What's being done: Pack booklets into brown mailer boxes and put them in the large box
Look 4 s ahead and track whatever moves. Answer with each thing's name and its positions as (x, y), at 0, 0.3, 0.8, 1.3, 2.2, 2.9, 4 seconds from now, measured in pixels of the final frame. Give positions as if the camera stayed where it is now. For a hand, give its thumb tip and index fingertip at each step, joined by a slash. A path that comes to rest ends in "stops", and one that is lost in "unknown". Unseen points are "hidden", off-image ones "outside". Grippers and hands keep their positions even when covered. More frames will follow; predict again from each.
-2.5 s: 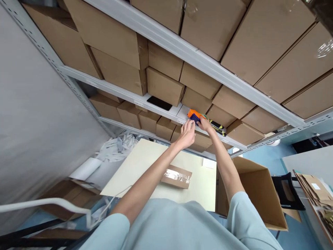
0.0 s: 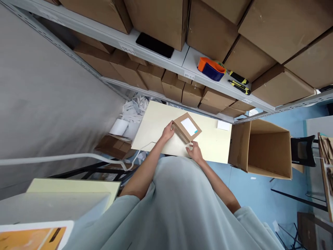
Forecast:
orange and blue tape dispenser: (211, 69) (211, 69) (209, 68) (202, 100) (196, 135) (207, 145) (199, 144)
right hand: (188, 147)/(190, 141) (198, 128)/(198, 124) (210, 74)/(214, 67) (199, 107)/(200, 104) (186, 141)/(190, 134) (203, 151)/(201, 151) (197, 150)/(200, 142)

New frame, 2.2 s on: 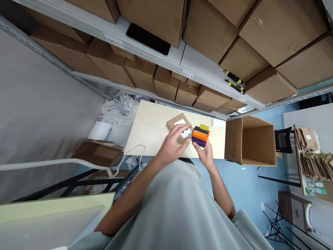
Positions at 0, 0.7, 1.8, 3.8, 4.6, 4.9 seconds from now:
small brown mailer box: (179, 127) (179, 127) (179, 127) (187, 126) (195, 129) (197, 132)
orange and blue tape dispenser: (200, 135) (210, 145) (196, 143) (208, 125) (204, 137) (205, 145)
left hand: (190, 137)/(193, 127) (198, 150)/(203, 149) (174, 146)/(175, 146) (185, 136)/(182, 132) (196, 143)/(185, 126) (191, 147)/(186, 128)
right hand: (192, 142)/(194, 135) (208, 150)/(206, 150) (196, 149)/(198, 141) (208, 129)/(209, 125) (204, 142)/(205, 139) (206, 150)/(206, 146)

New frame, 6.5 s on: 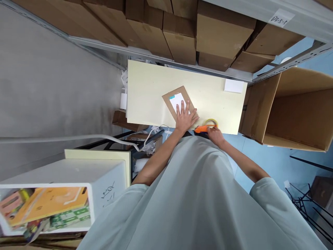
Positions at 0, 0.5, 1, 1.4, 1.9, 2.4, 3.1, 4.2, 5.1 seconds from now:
orange and blue tape dispenser: (206, 128) (215, 109) (211, 109) (212, 118) (225, 109) (231, 104) (220, 98) outside outside
left hand: (198, 118)/(197, 109) (191, 122)/(195, 110) (198, 101)/(195, 89) (201, 110)/(201, 98) (202, 115)/(202, 101) (196, 116)/(201, 105) (193, 112)/(204, 105) (164, 10)/outside (176, 117)/(173, 119)
right hand: (210, 133)/(209, 130) (214, 116)/(217, 112) (209, 116)/(211, 110) (218, 120)/(214, 117) (224, 116)/(225, 111) (230, 111)/(233, 105) (213, 102)/(217, 97) outside (211, 107)/(210, 106)

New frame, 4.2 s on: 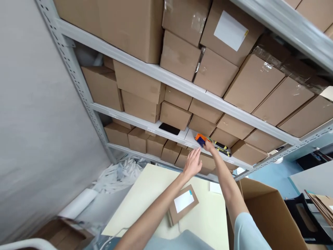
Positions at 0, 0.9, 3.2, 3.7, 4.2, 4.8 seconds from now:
small brown mailer box: (183, 203) (183, 203) (189, 208) (190, 207) (190, 210) (195, 204)
left hand: (199, 161)/(202, 149) (177, 221)/(171, 225) (184, 203)/(179, 203) (188, 201)/(176, 194) (182, 207)/(182, 198) (185, 214)/(182, 204)
right hand: (204, 145)/(204, 143) (206, 207)/(205, 207) unknown

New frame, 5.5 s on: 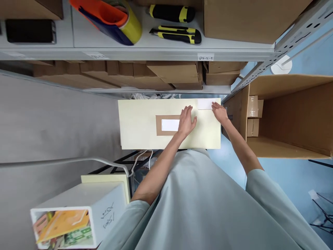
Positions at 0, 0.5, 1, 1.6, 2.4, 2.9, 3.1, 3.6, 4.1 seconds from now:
white adhesive label: (206, 104) (206, 103) (207, 103) (194, 103) (192, 106) (177, 129) (176, 144) (134, 168) (90, 180)
left hand: (195, 117)/(193, 107) (200, 117)/(200, 108) (204, 108)/(203, 102) (194, 103)/(193, 100) (191, 112)/(190, 106) (171, 132)/(171, 124) (169, 143)/(170, 136) (139, 154)/(147, 153) (109, 177)/(124, 166)
right hand: (214, 110)/(210, 106) (216, 110)/(211, 108) (212, 104)/(209, 101) (202, 107)/(201, 96) (201, 109)/(200, 98) (201, 109)/(205, 100) (190, 124)/(192, 121) (148, 158)/(161, 158) (114, 166)/(135, 169)

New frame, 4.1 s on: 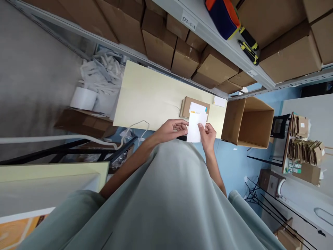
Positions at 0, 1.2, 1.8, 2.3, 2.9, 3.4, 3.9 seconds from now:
white adhesive label: (197, 126) (225, 115) (227, 111) (222, 110) (208, 125) (202, 114) (199, 115)
left hand: (190, 133)/(191, 128) (215, 127)/(211, 122) (218, 129)/(213, 129) (215, 126)/(211, 127) (207, 121)/(206, 123) (180, 114)/(179, 115) unknown
right hand: (200, 123)/(203, 131) (228, 112)/(225, 120) (231, 108)/(227, 117) (225, 107)/(220, 114) (209, 119)/(207, 121) (213, 114)/(211, 119) (205, 114)/(203, 119)

